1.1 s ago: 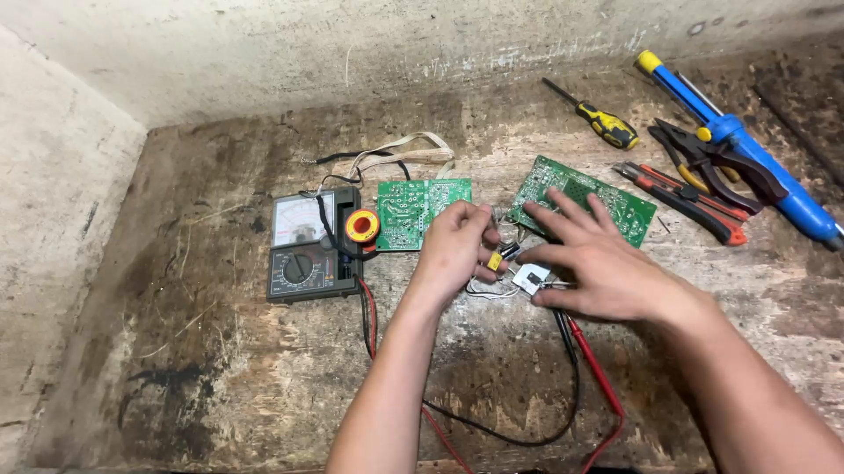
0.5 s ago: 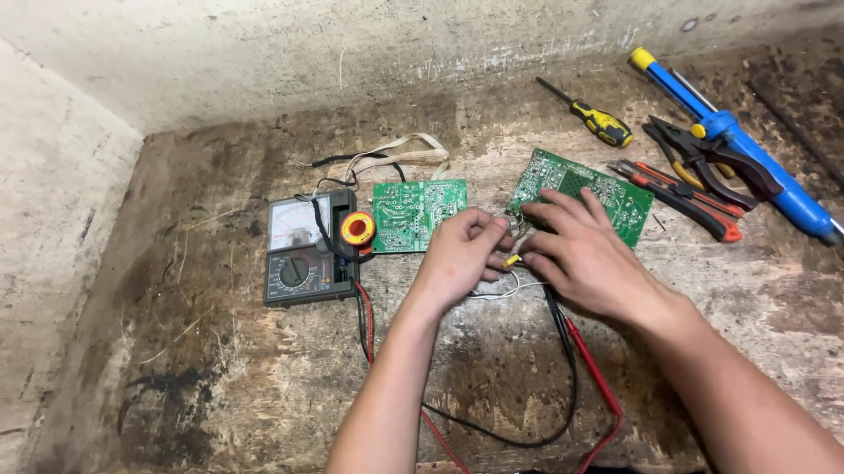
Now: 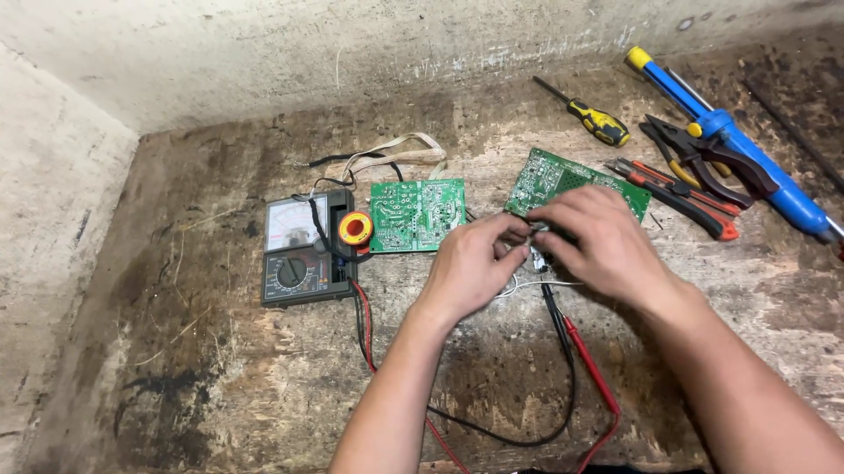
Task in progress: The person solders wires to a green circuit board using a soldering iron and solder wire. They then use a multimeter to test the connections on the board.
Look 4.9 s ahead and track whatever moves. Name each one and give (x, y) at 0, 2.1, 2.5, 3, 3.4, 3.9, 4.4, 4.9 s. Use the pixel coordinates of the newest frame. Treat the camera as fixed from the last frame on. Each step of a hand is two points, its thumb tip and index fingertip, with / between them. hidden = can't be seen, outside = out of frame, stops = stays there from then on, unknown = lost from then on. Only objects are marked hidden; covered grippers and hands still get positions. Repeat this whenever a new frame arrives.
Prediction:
yellow and orange solder spool: (355, 229) (321, 201) (520, 231) (559, 290) (529, 273) (498, 258) hidden hidden
orange-handled soldering iron: hidden hidden (628, 211) (615, 221) (643, 209) (700, 222) (691, 226) (689, 226)
left hand: (524, 252)/(528, 235) (340, 206)/(306, 184) (536, 238)/(521, 221) (566, 299)/(583, 269) (546, 255)/(554, 252) (510, 247)/(516, 247) (509, 249)/(511, 250) (508, 250)/(510, 253)
right hand: (538, 240)/(535, 221) (826, 152)/(777, 153) (598, 264)/(616, 232) (606, 264)/(606, 254) (632, 242)/(638, 231) (730, 193)/(721, 213) (716, 199)/(710, 215) (714, 198)/(707, 217)

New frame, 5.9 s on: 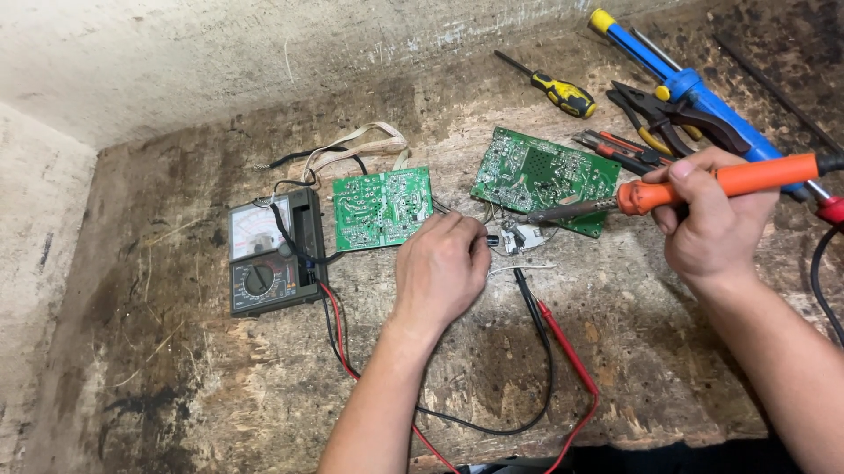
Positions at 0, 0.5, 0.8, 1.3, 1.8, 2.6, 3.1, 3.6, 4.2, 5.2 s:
orange-handled soldering iron: (654, 194) (655, 194) (663, 197) (650, 206) (649, 207) (651, 203) (663, 191) (657, 190) (655, 193) (626, 204)
looped white wire: (508, 269) (508, 269) (508, 269) (508, 269) (508, 269) (508, 269) (508, 269) (508, 269) (464, 280) (454, 305)
left hand: (478, 237)/(484, 240) (486, 234)/(489, 229) (481, 235)/(486, 231) (482, 236)/(487, 231) (484, 235)/(488, 229) (489, 231)/(494, 226) (384, 216)/(387, 221) (435, 279)/(437, 268) (455, 257)/(459, 255) (427, 271)/(431, 264)
right hand: (678, 163)/(672, 184) (679, 164)/(672, 184) (690, 164)/(680, 188) (670, 175)/(656, 193) (667, 178)/(653, 193) (672, 174)/(658, 191) (713, 165)/(707, 180) (713, 163)/(704, 176) (717, 168)/(702, 182) (673, 179)/(663, 192)

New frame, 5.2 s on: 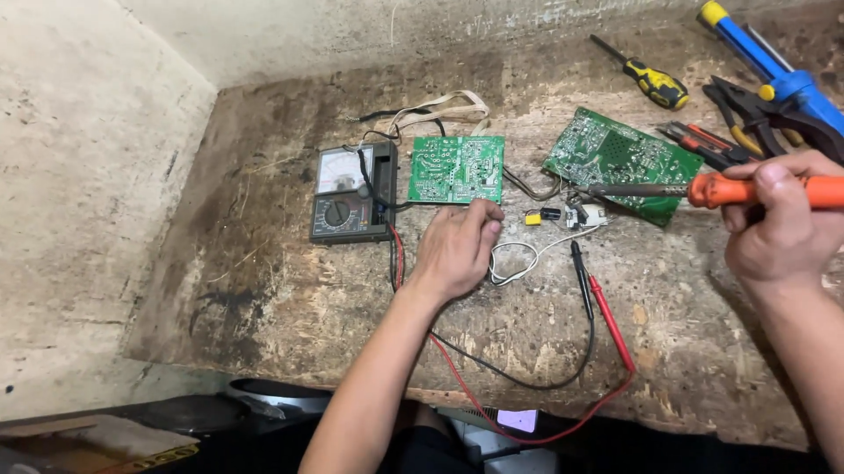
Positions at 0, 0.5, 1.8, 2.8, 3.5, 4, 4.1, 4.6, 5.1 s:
orange-handled soldering iron: (709, 191) (668, 215) (632, 248) (629, 248) (624, 249) (619, 250) (620, 249) (641, 227) (748, 164)
left hand: (496, 222)/(500, 219) (474, 270)/(475, 263) (497, 282)/(488, 284) (493, 280)/(484, 280) (490, 278)/(482, 277) (487, 276)/(478, 275) (486, 276)/(478, 275) (491, 279)/(481, 277) (556, 200)/(563, 193)
right hand: (767, 169)/(753, 183) (710, 201)/(692, 199) (660, 240)/(640, 232) (653, 243)/(634, 233) (645, 245)/(627, 234) (640, 248)/(624, 236) (640, 247)/(624, 236) (671, 219)/(653, 213) (797, 147)/(776, 150)

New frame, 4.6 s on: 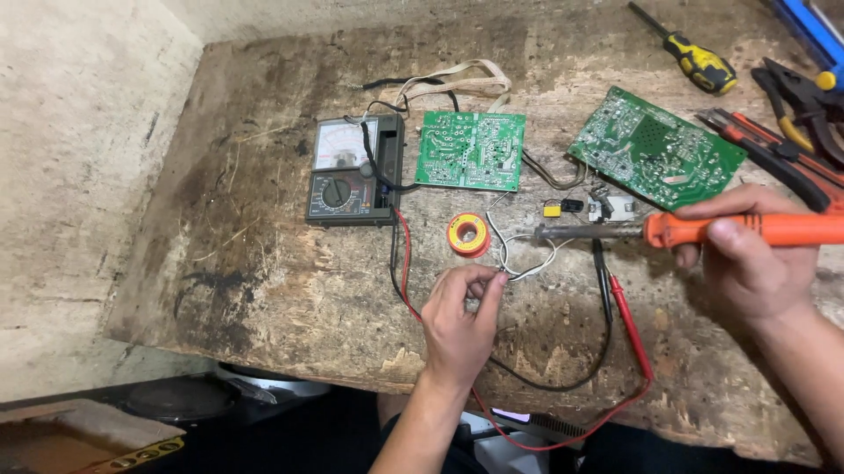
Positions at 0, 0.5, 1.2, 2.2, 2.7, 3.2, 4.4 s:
orange-handled soldering iron: (675, 230) (801, 166) (808, 170) (791, 180) stops
left hand: (504, 279)/(492, 276) (583, 196)/(592, 188) (598, 182)/(608, 173) (607, 180)/(613, 177) stops
right hand: (712, 225)/(689, 215) outside/(834, 152) outside (841, 149)/(814, 160) (834, 151)/(812, 161) (828, 152)/(809, 162) (838, 151)/(816, 163)

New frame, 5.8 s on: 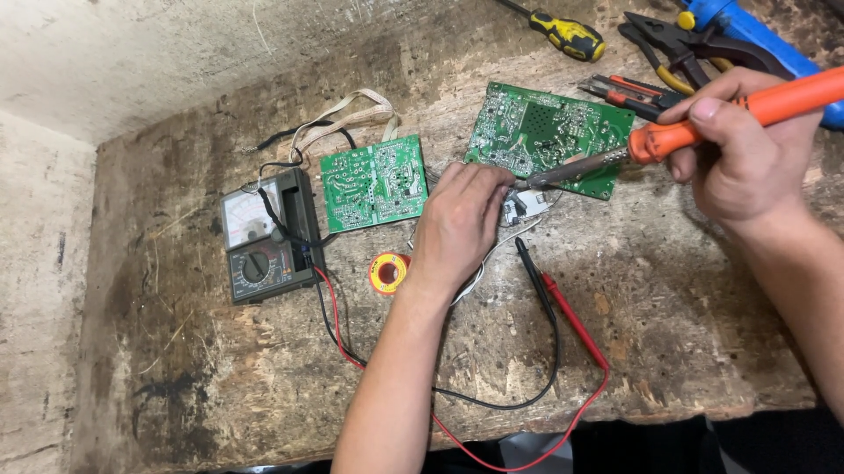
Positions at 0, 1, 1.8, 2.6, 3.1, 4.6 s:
orange-handled soldering iron: (665, 140) (669, 136) (667, 136) (662, 138) (670, 134) (733, 74)
right hand: (695, 97)/(686, 112) (704, 96)/(693, 114) (700, 97)/(691, 114) (692, 96)/(684, 112) (702, 94)/(688, 112) (834, 44)/(776, 52)

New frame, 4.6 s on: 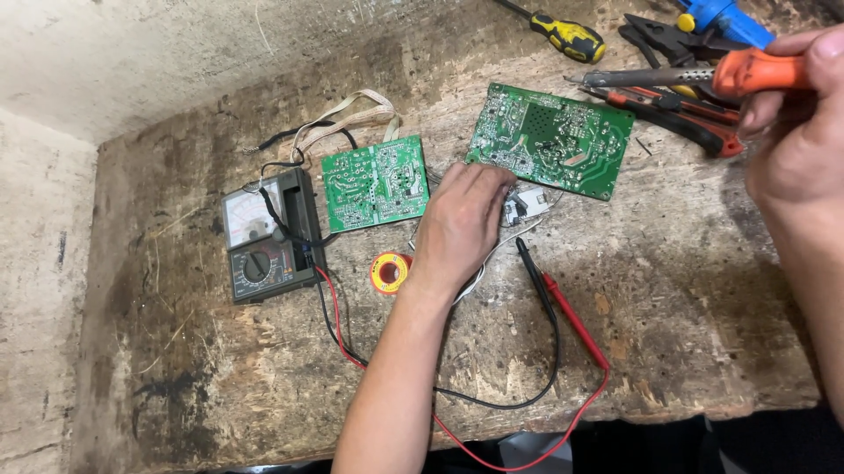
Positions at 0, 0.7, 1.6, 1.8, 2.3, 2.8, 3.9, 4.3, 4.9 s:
yellow and orange solder spool: (389, 273) (389, 273) (389, 273) (389, 273) (388, 273) (564, 234) (455, 213) (468, 215) (471, 214)
orange-handled soldering iron: (733, 74) (721, 82) (697, 91) (678, 89) (684, 119) (611, 155) (664, 169) (637, 191) (635, 191)
left hand: (506, 187)/(512, 179) (506, 188)/(511, 179) (421, 195)/(410, 171) (421, 287)/(386, 231) (391, 260)/(389, 247) (566, 204)/(573, 210) (468, 200)/(476, 202) (477, 204)/(483, 205) (479, 204)/(482, 204)
right hand: (833, 44)/(776, 52) (820, 52)/(775, 58) (786, 63)/(733, 70) (751, 70)/(715, 67) (726, 96)/(723, 90) (594, 214)/(598, 170) (688, 157)/(691, 147) (637, 176)/(653, 171) (638, 179)/(649, 172)

